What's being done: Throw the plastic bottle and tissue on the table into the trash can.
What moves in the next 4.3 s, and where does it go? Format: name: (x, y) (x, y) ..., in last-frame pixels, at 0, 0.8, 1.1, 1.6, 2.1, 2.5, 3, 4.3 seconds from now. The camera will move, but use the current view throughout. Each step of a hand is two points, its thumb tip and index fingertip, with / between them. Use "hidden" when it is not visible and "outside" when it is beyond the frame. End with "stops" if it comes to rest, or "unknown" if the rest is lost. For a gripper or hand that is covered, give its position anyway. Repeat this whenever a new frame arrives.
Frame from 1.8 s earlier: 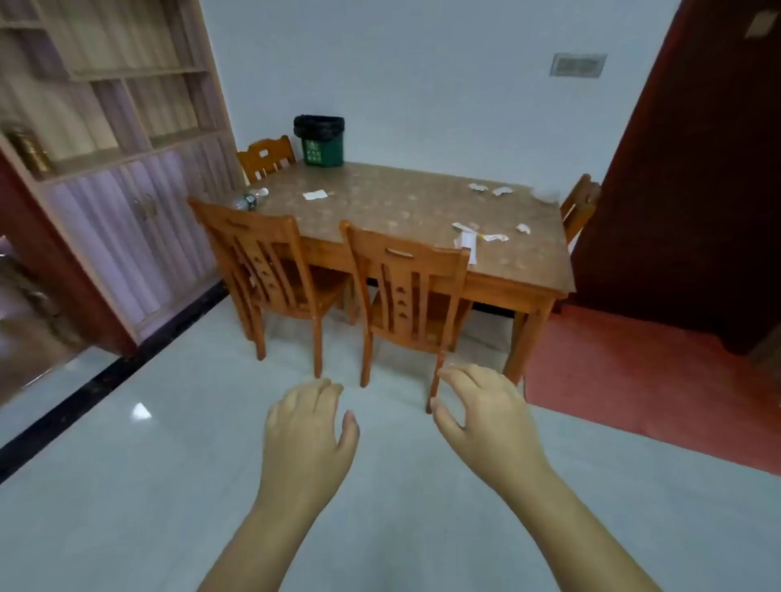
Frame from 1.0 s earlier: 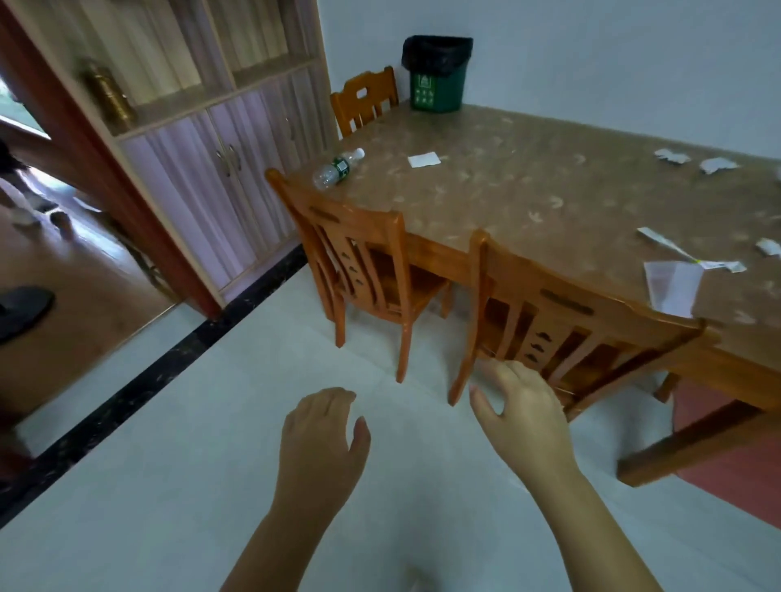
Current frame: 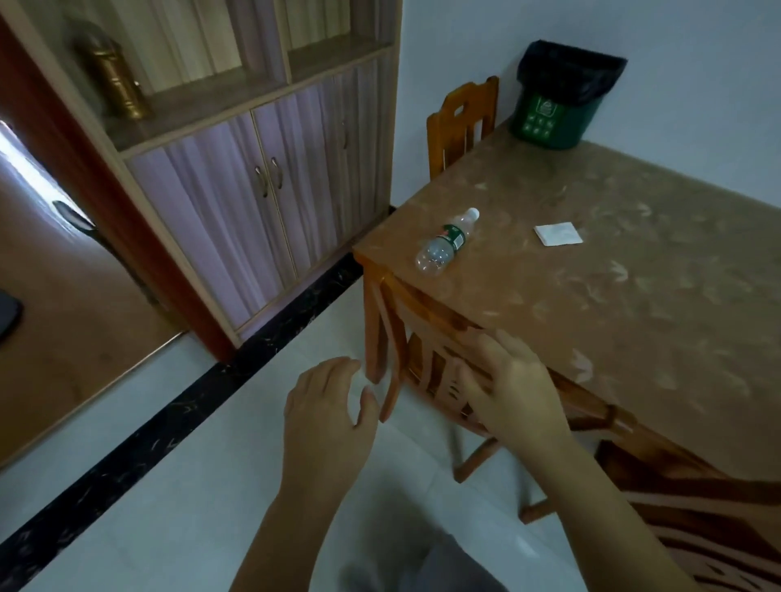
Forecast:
clear plastic bottle with green label: (448, 240) (454, 233) (457, 243) (475, 198) (474, 196) (459, 212) (428, 197) (360, 98)
folded white tissue: (558, 233) (558, 233) (558, 233) (558, 233) (555, 236) (525, 258) (484, 258) (397, 125)
left hand: (369, 390)/(360, 368) (453, 243)/(441, 219) (463, 259)/(444, 231) (478, 215)/(464, 188) (475, 209)/(462, 183) (461, 225)/(449, 200) (433, 219)/(416, 190) (349, 111)/(346, 89)
right hand: (463, 356)/(459, 347) (502, 259)/(507, 246) (503, 266)/(509, 255) (538, 243)/(548, 231) (539, 235)/(551, 228) (509, 260)/(512, 256) (481, 255)/(483, 256) (394, 111)/(394, 108)

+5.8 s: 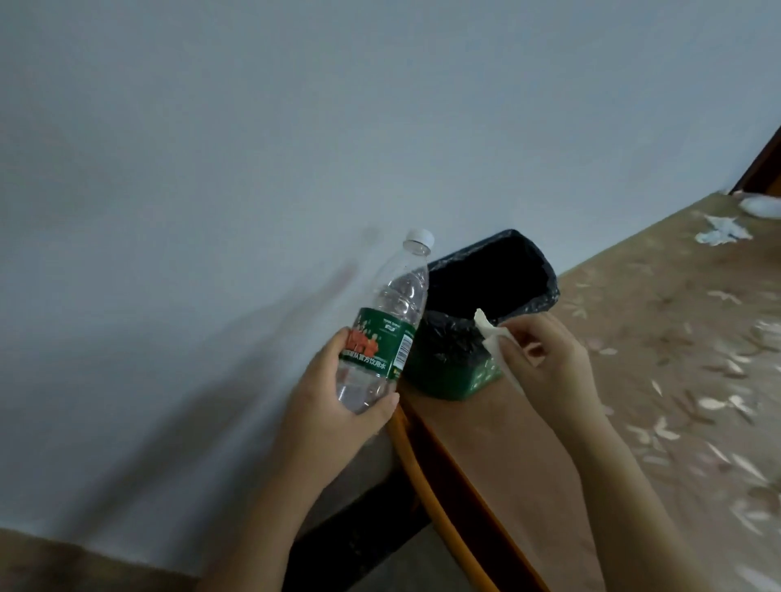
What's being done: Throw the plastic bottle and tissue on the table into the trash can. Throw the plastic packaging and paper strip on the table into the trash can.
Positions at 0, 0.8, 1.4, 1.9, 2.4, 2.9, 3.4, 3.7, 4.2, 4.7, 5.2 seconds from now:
clear plastic bottle with green label: (386, 323) (453, 241) (455, 296) (455, 296) (455, 296) hidden hidden hidden hidden hidden hidden
folded white tissue: (495, 342) (469, 295) (469, 295) (469, 295) hidden hidden hidden hidden hidden hidden hidden
left hand: (397, 398)/(350, 326) (445, 285)/(430, 232) (474, 284)/(468, 253) (476, 356)/(483, 348) (565, 530)/(583, 514) unknown
right hand: (499, 339)/(497, 335) (523, 283)/(533, 268) (547, 330)/(555, 315) (526, 412)/(544, 395) outside unknown

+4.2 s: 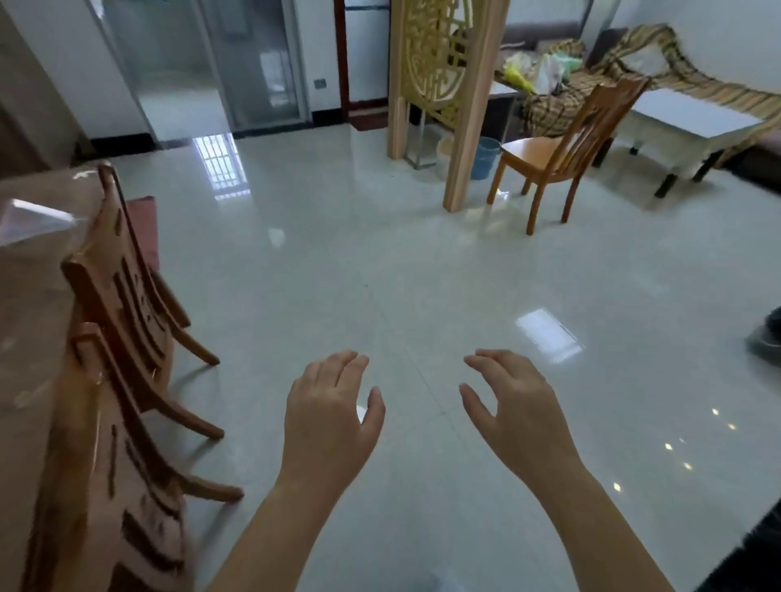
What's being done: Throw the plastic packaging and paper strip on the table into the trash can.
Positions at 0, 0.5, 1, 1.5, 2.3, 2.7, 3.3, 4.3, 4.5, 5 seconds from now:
translucent plastic packaging box: (33, 221) (33, 221) (33, 221) (33, 221) (33, 221) (33, 221) (19, 222) (35, 205) (34, 200) (23, 174)
left hand: (371, 388)/(362, 367) (287, 266)/(276, 266) (210, 197)/(200, 193) (170, 121)/(160, 128) (25, 123)/(13, 134) (9, 170)/outside (7, 193)/outside (23, 176)/(19, 185) (23, 171)/(19, 182) (16, 143)/(15, 151)
right hand: (467, 386)/(471, 364) (358, 249)/(356, 238) (264, 184)/(263, 179) (233, 126)/(229, 120) (75, 111)/(66, 111) (11, 132)/(6, 142) outside outside outside outside

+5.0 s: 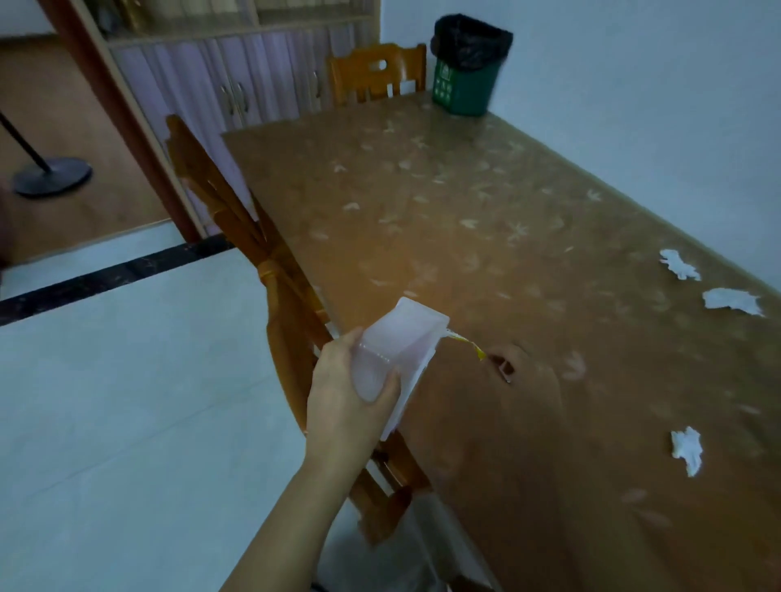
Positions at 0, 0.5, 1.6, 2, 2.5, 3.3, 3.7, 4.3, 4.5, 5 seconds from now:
translucent plastic packaging box: (398, 354) (110, 311) (60, 156) (64, 106) (140, 60) (259, 13) (309, 14) (383, 3) outside outside
white and yellow paper strip: (467, 343) (185, 261) (107, 130) (98, 77) (175, 49) (285, 11) (331, 12) (417, 4) (435, 8) (470, 19)
left hand: (401, 358)/(365, 321) (84, 320)/(30, 290) (42, 144)/(13, 131) (50, 91)/(33, 82) (130, 48)/(124, 42) (253, 2)/(262, 2) (306, 6)/(316, 3) outside outside outside
right hand: (482, 358)/(483, 360) (224, 284)/(217, 282) (133, 130)/(129, 125) (114, 79)/(115, 80) (185, 56)/(181, 53) (278, 24)/(277, 20) (321, 24)/(320, 20) (406, 20)/(405, 16) (427, 20)/(428, 17) (473, 19)/(474, 19)

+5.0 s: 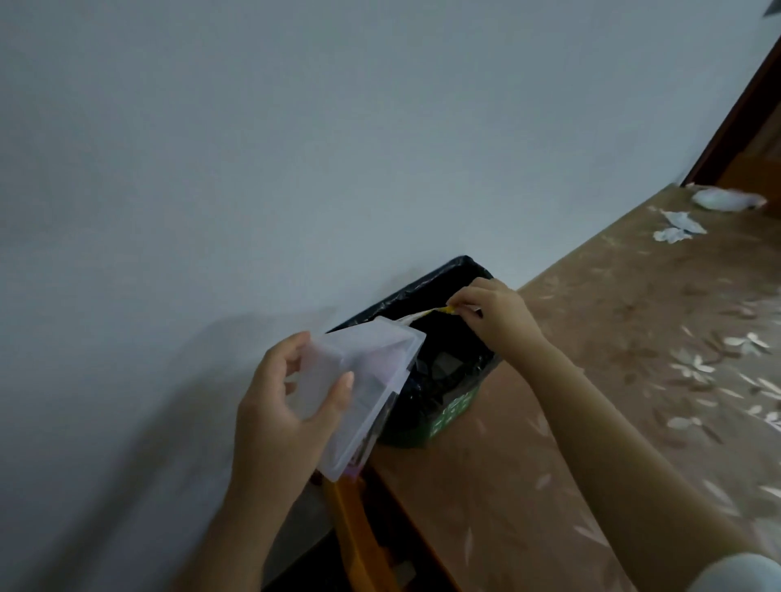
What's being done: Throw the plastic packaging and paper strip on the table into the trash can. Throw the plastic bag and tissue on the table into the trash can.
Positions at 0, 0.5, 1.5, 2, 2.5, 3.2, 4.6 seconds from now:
translucent plastic packaging box: (359, 385) (406, 323) (461, 351) hidden hidden hidden hidden
white and yellow paper strip: (427, 314) (476, 288) (476, 288) hidden hidden hidden hidden
left hand: (350, 383)/(314, 331) (404, 312)/(375, 271) (566, 430)/(563, 395) outside unknown
right hand: (460, 305)/(449, 303) (526, 336)/(528, 319) (625, 487)/(633, 470) outside unknown

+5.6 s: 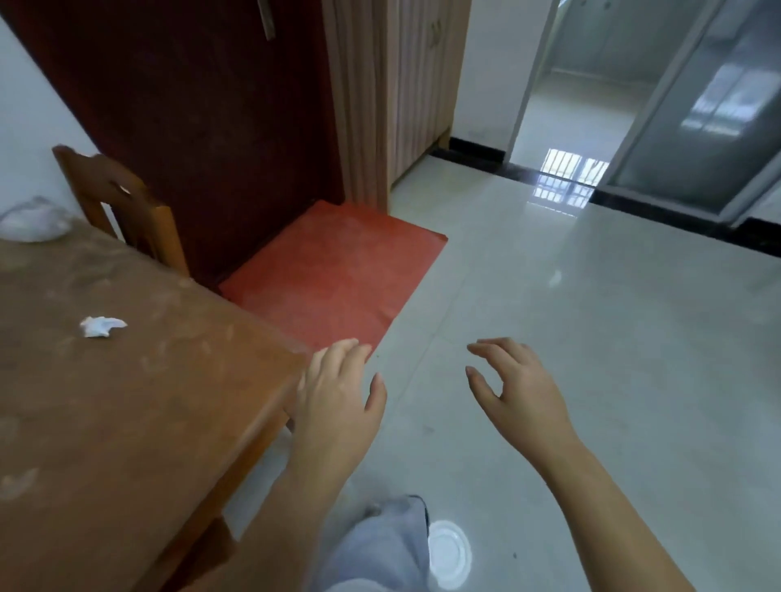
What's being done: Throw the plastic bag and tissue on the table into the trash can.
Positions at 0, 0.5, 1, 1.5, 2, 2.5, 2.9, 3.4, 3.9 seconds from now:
crumpled clear plastic bag: (34, 221) (34, 221) (34, 221) (34, 221) (34, 221) (34, 221) (39, 226) (25, 215) outside
left hand: (374, 374)/(366, 352) (345, 222)/(338, 220) (300, 143)/(288, 151) (162, 129)/(149, 137) (61, 171)/(50, 188) (21, 191)/(13, 210) (24, 203)/(24, 222) (6, 204)/(2, 223) outside
right hand: (472, 369)/(471, 353) (399, 215)/(397, 210) (340, 139)/(333, 138) (204, 118)/(199, 125) (73, 139)/(63, 144) (24, 187)/outside (47, 218)/(30, 226) (16, 207)/(11, 201) outside

